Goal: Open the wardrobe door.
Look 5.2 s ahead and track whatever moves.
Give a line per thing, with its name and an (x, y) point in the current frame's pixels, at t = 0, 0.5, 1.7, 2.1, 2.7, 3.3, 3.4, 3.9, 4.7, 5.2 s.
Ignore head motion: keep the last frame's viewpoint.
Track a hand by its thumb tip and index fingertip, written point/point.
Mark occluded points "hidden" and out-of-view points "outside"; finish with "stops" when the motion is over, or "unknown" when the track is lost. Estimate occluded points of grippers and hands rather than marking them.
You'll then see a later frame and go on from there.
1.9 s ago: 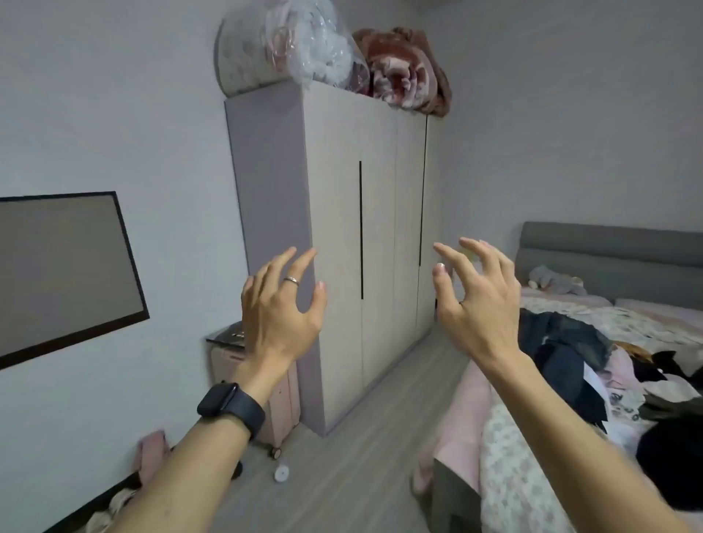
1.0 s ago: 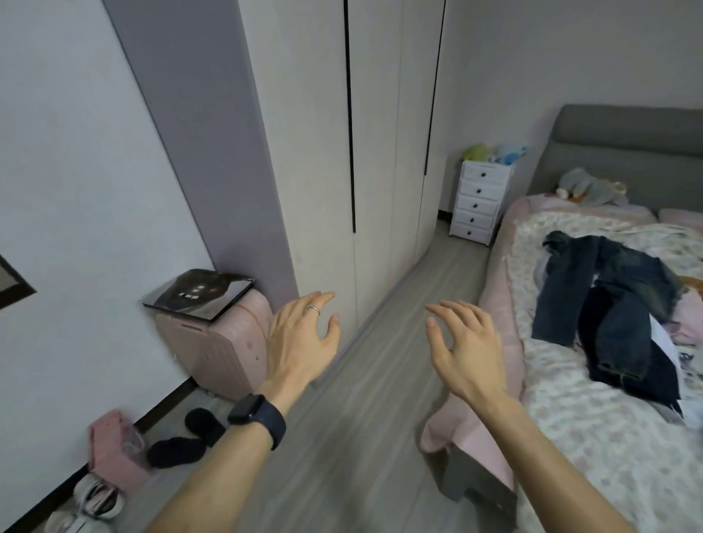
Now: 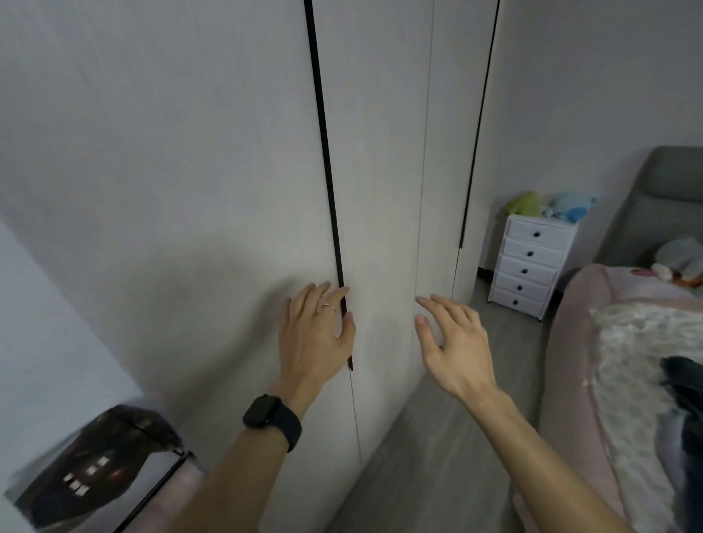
wardrobe door with long black handle: (209, 242) (209, 242) (194, 145) (256, 213) (283, 305) (198, 387) (215, 385) (252, 481) stops
plain wardrobe door: (379, 209) (379, 209) (379, 209) (379, 209) (379, 209) (379, 209) (379, 209) (379, 209) (355, 167) (419, 220)
left hand: (347, 312)/(341, 290) (339, 168)/(322, 126) (358, 146)/(345, 104) (404, 169)/(382, 117) (482, 272)/(465, 250) outside/(519, 528) outside (387, 376)/(354, 364) (349, 219)/(340, 211) (453, 246)/(449, 225)
right hand: (423, 317)/(419, 299) (359, 181)/(360, 153) (367, 160)/(351, 134) (412, 240)/(418, 203) (461, 348)/(430, 309) (386, 495)/(394, 479) (394, 477)/(386, 461) (404, 291)/(379, 282) (375, 188)/(374, 155) (449, 289)/(449, 252)

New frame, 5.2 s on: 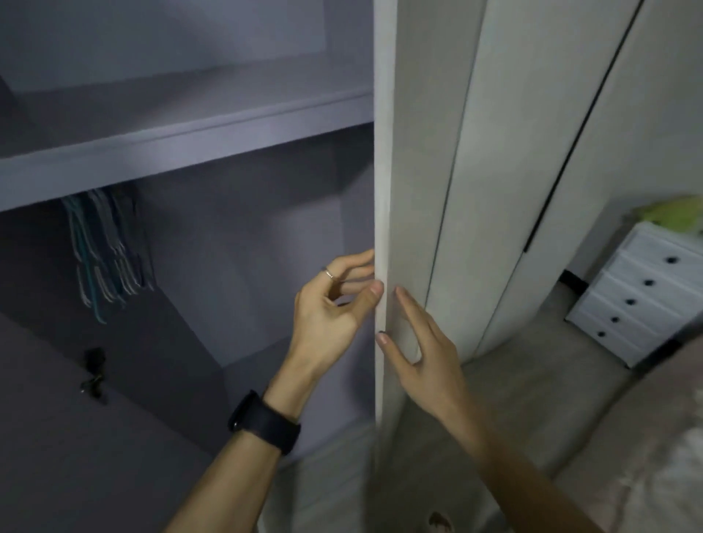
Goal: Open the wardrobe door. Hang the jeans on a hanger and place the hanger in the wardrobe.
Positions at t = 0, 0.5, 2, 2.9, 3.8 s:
plain wardrobe door: (417, 220) (531, 232) (524, 226) stops
left hand: (377, 286)/(376, 254) (500, 310)/(542, 262) outside outside outside
right hand: (379, 336)/(397, 286) (537, 354)/(592, 311) outside outside outside

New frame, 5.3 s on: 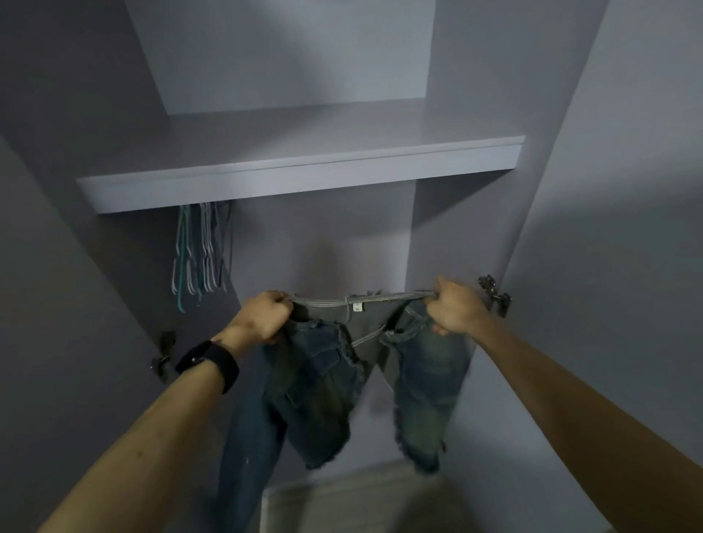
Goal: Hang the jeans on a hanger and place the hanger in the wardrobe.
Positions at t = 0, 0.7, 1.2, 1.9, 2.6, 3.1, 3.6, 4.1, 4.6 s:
frayed blue denim garment: (351, 374) (315, 407) (242, 428) (184, 432) (184, 440) (226, 439) (303, 464) (351, 448) (355, 404)
pale wire hanger: hidden hidden hidden (217, 240) (234, 229) (300, 270) (304, 356) (367, 349) (364, 332)
left hand: (285, 304)/(292, 309) (246, 345)/(232, 348) (134, 369)/(117, 371) (111, 352)/(91, 307) (106, 360)/(92, 348) (174, 367)/(167, 371) (277, 388)/(283, 360) (326, 379)/(336, 333) (339, 322)/(346, 312)
right hand: (433, 300)/(436, 301) (356, 360)/(373, 359) (274, 354)/(291, 351) (221, 263)/(228, 275) (245, 239)/(251, 249) (328, 304)/(335, 324) (373, 387)/(385, 414) (394, 303)/(392, 322) (359, 341)/(371, 348)

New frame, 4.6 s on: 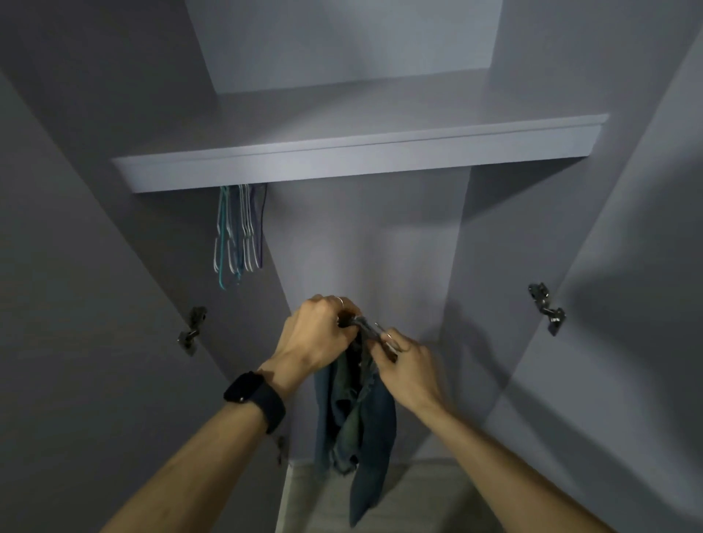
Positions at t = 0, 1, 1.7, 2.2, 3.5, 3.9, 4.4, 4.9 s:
frayed blue denim garment: (357, 412) (355, 406) (360, 409) (377, 408) (361, 310) (317, 317) (334, 337) (345, 338)
pale wire hanger: (379, 335) (393, 325) (448, 375) (400, 384) (382, 210) (328, 242) (322, 270) (330, 272)
left hand: (350, 322)/(359, 312) (307, 345)/(311, 343) (353, 325)/(341, 332) (387, 332)/(384, 330) (341, 221)/(351, 209) (321, 236)/(300, 234) (279, 249)/(283, 229) (315, 253)/(297, 241)
right hand: (372, 344)/(383, 354) (399, 324)/(418, 333) (456, 361)/(452, 366) (389, 352)/(381, 355) (377, 290)/(374, 279) (366, 274)/(361, 271) (422, 289)/(420, 271) (429, 246)/(437, 255)

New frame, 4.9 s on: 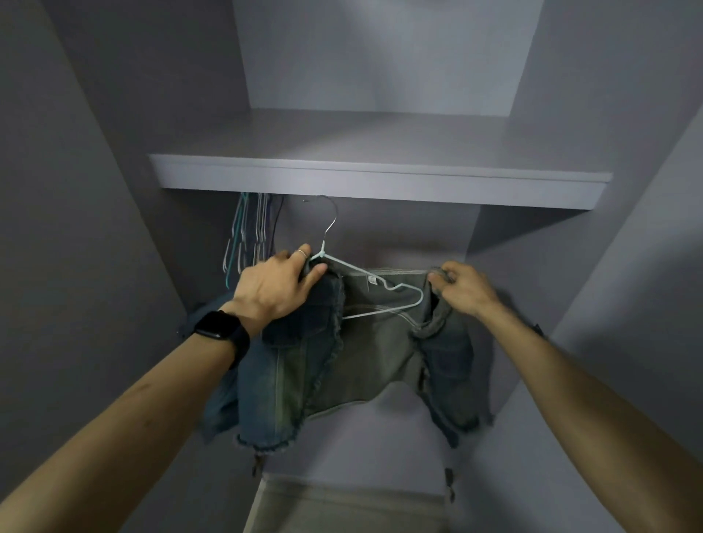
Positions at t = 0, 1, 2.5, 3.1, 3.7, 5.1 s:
frayed blue denim garment: (341, 352) (365, 374) (360, 343) (352, 380) (344, 391) (325, 401)
pale wire hanger: (335, 286) (371, 289) (357, 294) (339, 321) (334, 338) (342, 343)
left hand: (323, 266)/(308, 253) (347, 295)/(350, 270) (354, 260)/(359, 264) (325, 276)/(338, 280) (322, 293)/(334, 295) (333, 324)/(340, 313)
right hand: (432, 275)/(438, 284) (381, 266)/(388, 272) (415, 310)/(411, 298) (384, 319)/(391, 315) (393, 337)/(393, 325) (389, 367)/(401, 372)

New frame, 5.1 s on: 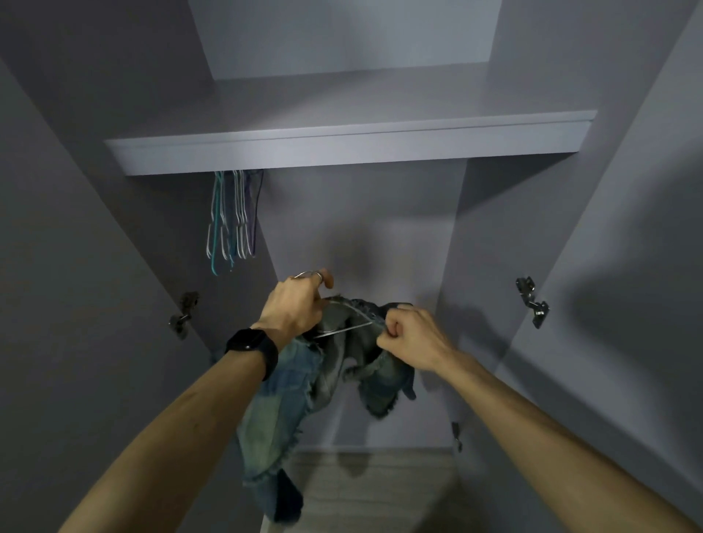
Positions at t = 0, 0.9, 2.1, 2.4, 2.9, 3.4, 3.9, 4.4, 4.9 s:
frayed blue denim garment: (324, 374) (319, 372) (319, 341) (331, 340) (345, 344) (342, 350) (344, 354) (393, 336) (446, 281)
pale wire hanger: (335, 315) (334, 295) (295, 289) (319, 293) (335, 299) (335, 304) (339, 306) (378, 281) (443, 232)
left hand: (324, 298)/(330, 286) (315, 282)/(323, 279) (291, 268)/(281, 261) (315, 269)/(312, 266) (342, 279)/(333, 273) (336, 279)/(333, 277) (343, 283)/(335, 270) (339, 266)/(338, 238) (386, 169)/(380, 111)
right hand: (384, 334)/(396, 337) (352, 305)/(361, 301) (434, 281)/(428, 279) (401, 287)/(401, 289) (401, 279)/(395, 276) (379, 291)/(377, 294) (380, 305)/(388, 311) (421, 288)/(425, 295) (471, 246)/(478, 252)

